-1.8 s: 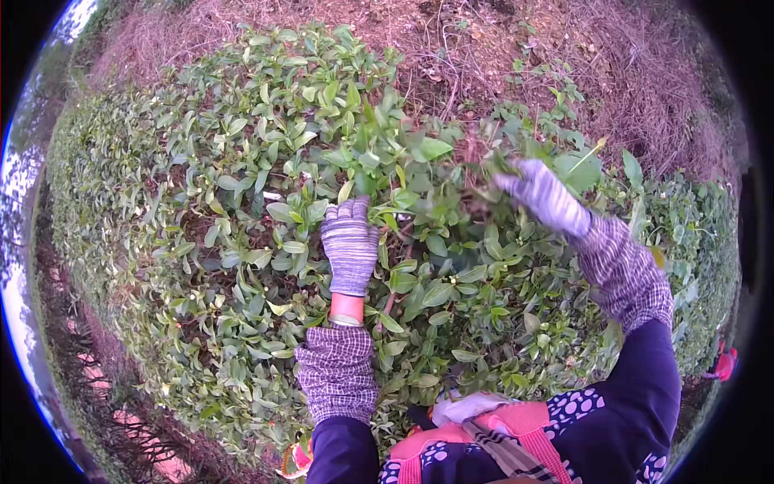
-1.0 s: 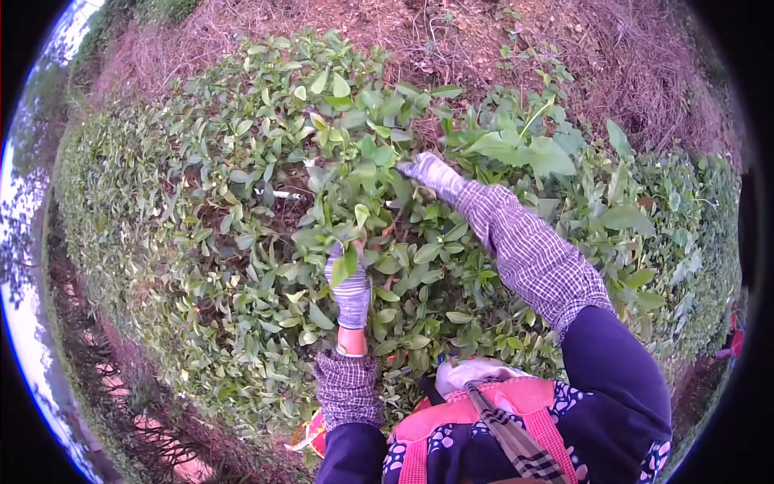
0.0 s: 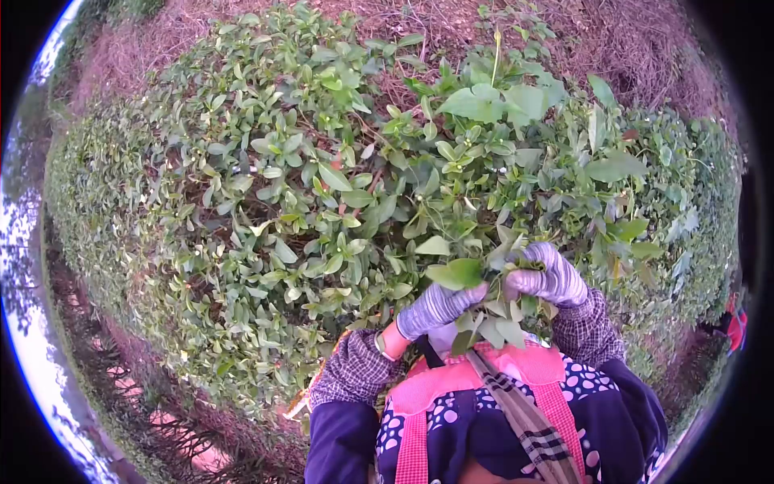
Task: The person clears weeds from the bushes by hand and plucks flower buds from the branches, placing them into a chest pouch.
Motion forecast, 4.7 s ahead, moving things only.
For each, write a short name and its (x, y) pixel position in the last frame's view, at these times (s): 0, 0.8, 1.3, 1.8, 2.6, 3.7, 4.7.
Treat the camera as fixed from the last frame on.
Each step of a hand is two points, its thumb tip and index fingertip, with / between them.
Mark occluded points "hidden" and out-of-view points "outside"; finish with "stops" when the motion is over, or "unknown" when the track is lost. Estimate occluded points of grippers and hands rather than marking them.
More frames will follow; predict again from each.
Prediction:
leafy vine with oval leaves: (484, 288) (223, 437) hidden hidden hidden hidden hidden
long vine with large heart-shaped leaves: (498, 103) (498, 103) (498, 103) (498, 103) (511, 102) (381, 182) hidden
left hand: (488, 289)/(482, 276) (204, 432)/(210, 427) (225, 398)/(225, 395) (233, 299)/(225, 288) (488, 134)/(479, 126) (205, 340)/(203, 334) (260, 355)/(260, 352)
right hand: (507, 282)/(496, 277) (461, 212)/(464, 186) (500, 155)/(513, 137) (461, 213)/(462, 207) (543, 294)/(544, 294) (573, 231)/(579, 219) (612, 189)/(613, 178)

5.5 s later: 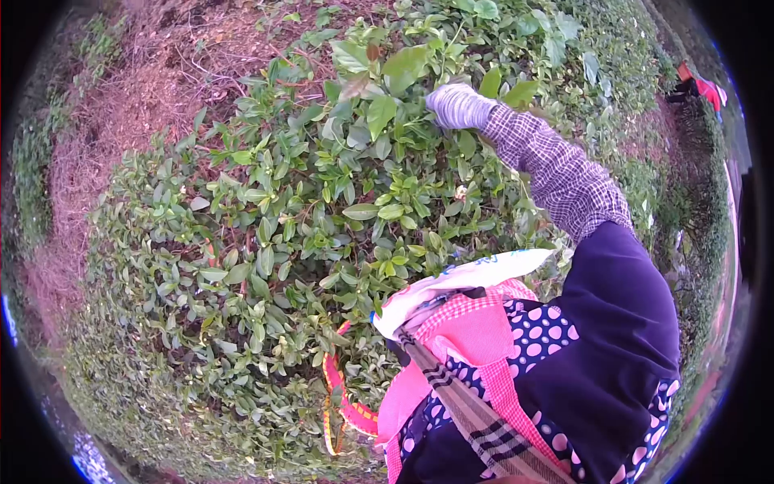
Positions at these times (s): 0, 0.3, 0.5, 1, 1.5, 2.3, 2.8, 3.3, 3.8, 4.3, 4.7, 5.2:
broad-leaved weed sprig with reddish tip: (377, 73) (377, 73) (377, 73) (377, 73) (377, 73) (377, 73) (377, 73) (377, 73) (377, 73) (400, 137) (397, 164) (340, 168)
left hand: (276, 437)/(277, 435) (244, 410)/(243, 406) (275, 330)/(271, 324) (367, 145)/(354, 139) (376, 159)/(360, 147) (354, 180)/(351, 184) (357, 180)/(353, 182) (367, 189)/(361, 186) (371, 101)/(347, 83) (390, 152)/(384, 142) (384, 174)/(383, 157) (359, 190)/(375, 194)
right hand: (439, 119)/(431, 108) (566, 123)/(566, 119) (613, 153)/(613, 152) (436, 170)/(432, 156) (369, 153)/(372, 136) (258, 113)/(262, 98) (238, 129)/(246, 102) (335, 187)/(328, 182) (428, 144)/(427, 155) (408, 61)/(402, 52) (336, 118)/(344, 108) (505, 63)/(501, 85)

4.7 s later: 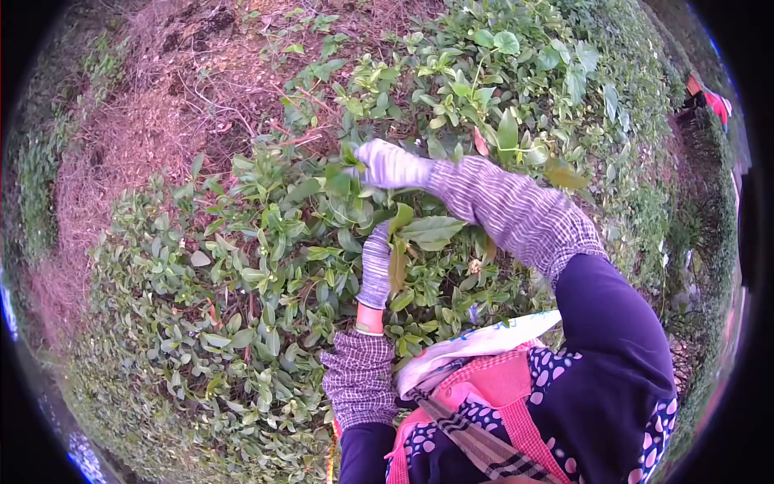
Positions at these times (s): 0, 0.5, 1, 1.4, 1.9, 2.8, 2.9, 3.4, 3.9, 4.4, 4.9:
broad-leaved weed sprig with reddish tip: (414, 232) (352, 242) (305, 367) (394, 374) (353, 408) (258, 478) outside outside outside hidden hidden
left hand: (399, 240)/(398, 220) (373, 262)/(389, 265) (325, 376)/(344, 373) (408, 390)/(410, 375) (369, 408)/(377, 404) (274, 469)/(287, 472) (272, 477)/(288, 480) outside outside outside outside
right hand: (346, 180)/(355, 164) (539, 118)/(532, 143) (547, 195)/(534, 210) (449, 364)/(437, 363) (471, 338)/(472, 332) (403, 357)/(394, 342) (403, 361)/(397, 344) (381, 470)/(356, 457) (331, 389)/(312, 365) (396, 415)/(403, 403) (426, 280)/(431, 262)

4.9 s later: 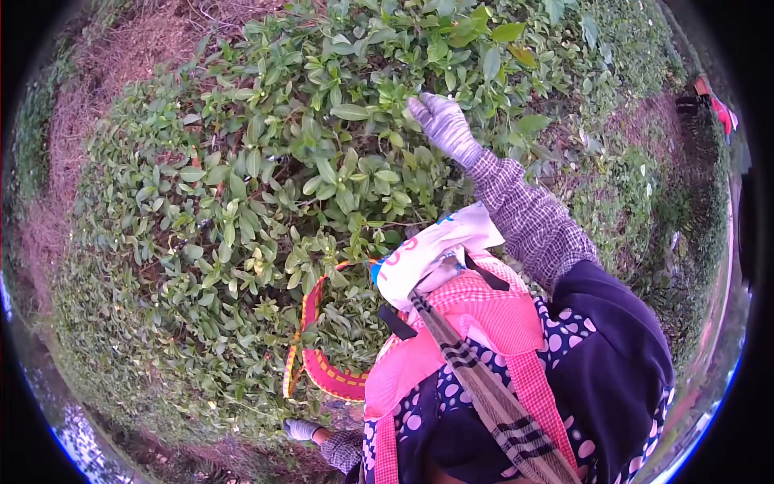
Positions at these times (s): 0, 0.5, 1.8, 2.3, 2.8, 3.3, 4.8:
left hand: (287, 417)/(288, 416) (276, 415)/(275, 414) (265, 393)/(263, 390) (259, 390)/(257, 386) (251, 388)/(246, 383) (259, 354)/(253, 346) (380, 246)/(375, 239)
right hand: (410, 106)/(416, 97) (448, 76)/(457, 74) (430, 24)/(436, 25) (428, 64)/(426, 82) (360, 340)/(334, 320) (427, 177)/(437, 168) (584, 146)/(576, 169)

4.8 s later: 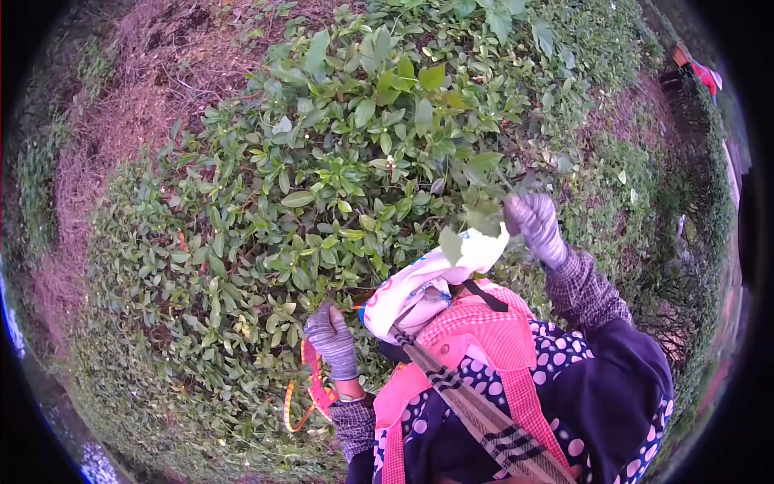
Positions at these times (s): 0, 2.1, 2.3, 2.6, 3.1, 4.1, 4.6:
weed sprig with yellow-green leaves: (417, 82) (339, 70) (375, 58) (510, 222) hidden hidden hidden
thin vine with lobed leaves: (484, 212) (545, 75) stops
left hand: (333, 311)/(329, 305) (350, 171)/(321, 152) (358, 168)/(325, 148) (345, 190)/(338, 182) (347, 193)/(343, 183) (352, 214)/(348, 214) (342, 206)/(336, 196)
right hand: (510, 200)/(506, 223) (347, 88)/(354, 63) (367, 73)/(366, 80) (519, 213)/(511, 199) (448, 139)/(449, 107) (425, 208)/(415, 192) (503, 182)/(500, 172)

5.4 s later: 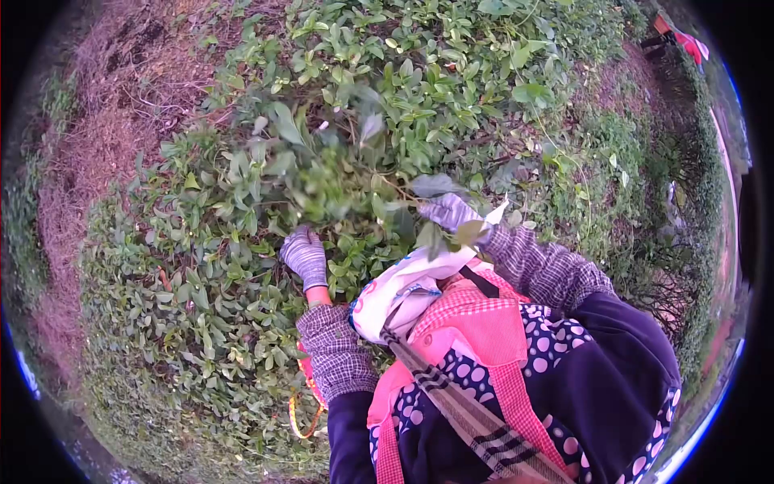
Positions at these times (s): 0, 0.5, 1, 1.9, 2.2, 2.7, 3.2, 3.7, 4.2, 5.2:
right hand: (422, 212)/(419, 208) (404, 158)/(413, 150) (377, 152)/(379, 148) (307, 88)/(312, 87) (366, 146)/(368, 146) (400, 224)/(404, 238) (565, 273)/(571, 261) (481, 133)/(489, 120) (500, 108)/(496, 114) (430, 134)/(440, 138)

